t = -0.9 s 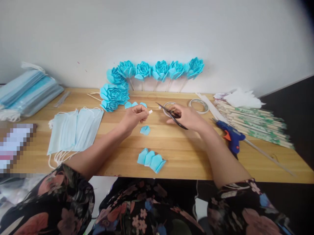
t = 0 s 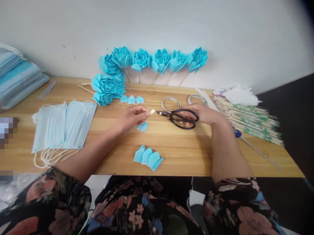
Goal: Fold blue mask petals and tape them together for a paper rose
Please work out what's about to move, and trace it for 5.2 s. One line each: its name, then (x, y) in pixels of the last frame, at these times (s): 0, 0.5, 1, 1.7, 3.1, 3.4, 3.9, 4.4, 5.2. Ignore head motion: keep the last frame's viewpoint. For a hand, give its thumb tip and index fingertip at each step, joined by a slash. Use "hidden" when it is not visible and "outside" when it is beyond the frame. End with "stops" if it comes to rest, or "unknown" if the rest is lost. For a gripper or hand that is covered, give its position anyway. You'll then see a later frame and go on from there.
folded blue mask petal: (142, 127) (142, 127) (142, 127) (149, 116) (148, 114) (148, 114) (150, 113) (147, 113) (152, 114)
small white tape piece: (153, 112) (155, 115) (158, 111) (152, 101) (148, 118) (148, 118) (150, 117) (150, 116) (152, 116)
left hand: (154, 114)/(148, 118) (155, 118)/(151, 120) (145, 116)/(142, 121) (148, 112)/(144, 114) (149, 112)/(147, 116) (150, 112)/(148, 116) (153, 113)/(151, 113) (150, 116)/(149, 107) (154, 118)/(155, 105)
right hand: (179, 115)/(180, 120) (160, 112)/(157, 114) (161, 112)/(160, 115) (153, 118)/(152, 103) (154, 117)/(153, 120) (153, 117)/(153, 121) (154, 116)/(155, 119) (156, 114)/(153, 119) (154, 118)/(152, 100)

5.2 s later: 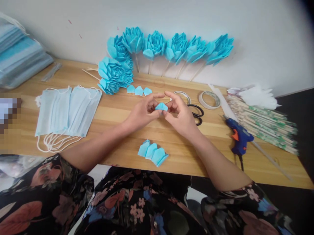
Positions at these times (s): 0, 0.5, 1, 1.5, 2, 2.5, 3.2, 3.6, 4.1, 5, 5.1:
left hand: (162, 112)/(165, 98) (161, 110)/(157, 112) (159, 108)/(156, 111) (160, 108)/(156, 112) (160, 104)/(157, 111) (159, 108)/(157, 111) (157, 111)/(157, 115) (156, 113)/(157, 116) (159, 113)/(158, 115) (162, 106)/(154, 112) (160, 105)/(152, 111)
right hand: (162, 112)/(163, 92) (165, 109)/(168, 90) (163, 111)/(165, 91) (164, 112)/(163, 93) (165, 110)/(165, 91) (167, 109)/(166, 92) (163, 109)/(161, 112) (164, 110)/(162, 115) (165, 110)/(162, 113) (165, 108)/(161, 110) (167, 107)/(162, 107)

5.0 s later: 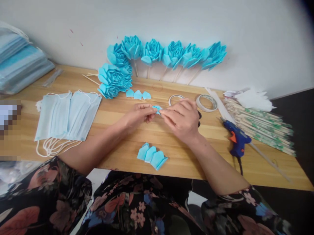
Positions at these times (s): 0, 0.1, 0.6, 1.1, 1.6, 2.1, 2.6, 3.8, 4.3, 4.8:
folded blue mask petal: (158, 109) (157, 106) (159, 105) (160, 107) (158, 109) (158, 109) (159, 105) (160, 109) (159, 114) (160, 115)
left hand: (160, 110)/(152, 115) (159, 108)/(151, 114) (159, 109)/(153, 114) (158, 113)/(154, 115) (158, 114)/(154, 116) (158, 115)/(153, 117) (157, 110)/(151, 113) (159, 113)/(155, 116) (157, 117)/(155, 119) (160, 115)/(157, 118)
right hand: (164, 112)/(159, 113) (165, 111)/(160, 110) (163, 111)/(162, 113) (163, 112)/(161, 116) (165, 114)/(161, 117) (164, 114)/(161, 119) (171, 107)/(167, 108) (164, 111)/(161, 112) (163, 113)/(161, 118) (164, 112)/(163, 117)

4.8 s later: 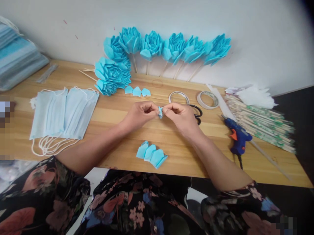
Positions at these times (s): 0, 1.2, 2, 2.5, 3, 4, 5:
folded blue mask petal: (160, 112) (159, 110) (162, 105) (160, 110) stops
left hand: (160, 113)/(157, 115) (158, 112)/(155, 115) (162, 111)/(159, 110) (160, 107)/(159, 113) (157, 105)/(156, 110) (158, 111)/(155, 114) (161, 103)/(156, 115)
right hand: (164, 110)/(163, 114) (163, 110)/(162, 114) (163, 107)/(162, 117) (164, 110)/(162, 99) (167, 106)/(166, 109) (164, 110)/(162, 116) (163, 109)/(161, 114)

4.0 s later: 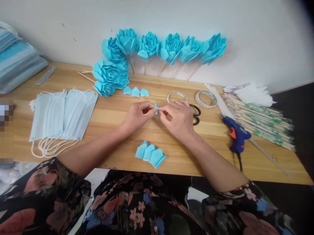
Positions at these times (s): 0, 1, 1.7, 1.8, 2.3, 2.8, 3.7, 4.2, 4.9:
folded blue mask petal: (156, 109) (157, 110) (158, 103) (158, 103) (159, 104) (158, 104) (157, 103) (159, 106) (154, 111)
left hand: (156, 111)/(154, 114) (159, 103)/(155, 115) (156, 105)/(152, 111) (157, 106)/(153, 111) (159, 109)/(155, 112) (158, 109)/(154, 113) (158, 107)/(154, 112) (164, 109)/(160, 113) (159, 109)/(154, 114)

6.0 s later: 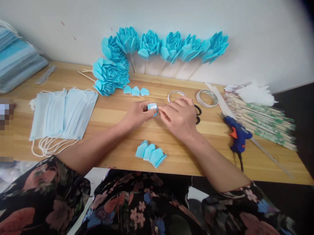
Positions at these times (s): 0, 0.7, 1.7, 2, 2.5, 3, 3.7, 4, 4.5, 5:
folded blue mask petal: (153, 108) (154, 109) (160, 103) (159, 103) (158, 108) (158, 108) (157, 107) (154, 108) (155, 110) (155, 113)
left hand: (158, 112)/(153, 113) (160, 107)/(155, 113) (156, 103)/(153, 105) (160, 109)/(157, 110) (157, 109)/(156, 112) (156, 106)/(155, 111) (156, 103)/(155, 103) (156, 106)/(152, 110) (157, 109)/(154, 113) (155, 111)/(152, 115)
right hand: (162, 108)/(159, 113) (162, 107)/(159, 112) (166, 106)/(166, 108) (164, 109)/(162, 112) (161, 110)/(161, 112) (161, 108)/(160, 111) (160, 107)/(160, 109) (164, 105)/(159, 107) (160, 110)/(160, 112) (160, 110)/(160, 116)

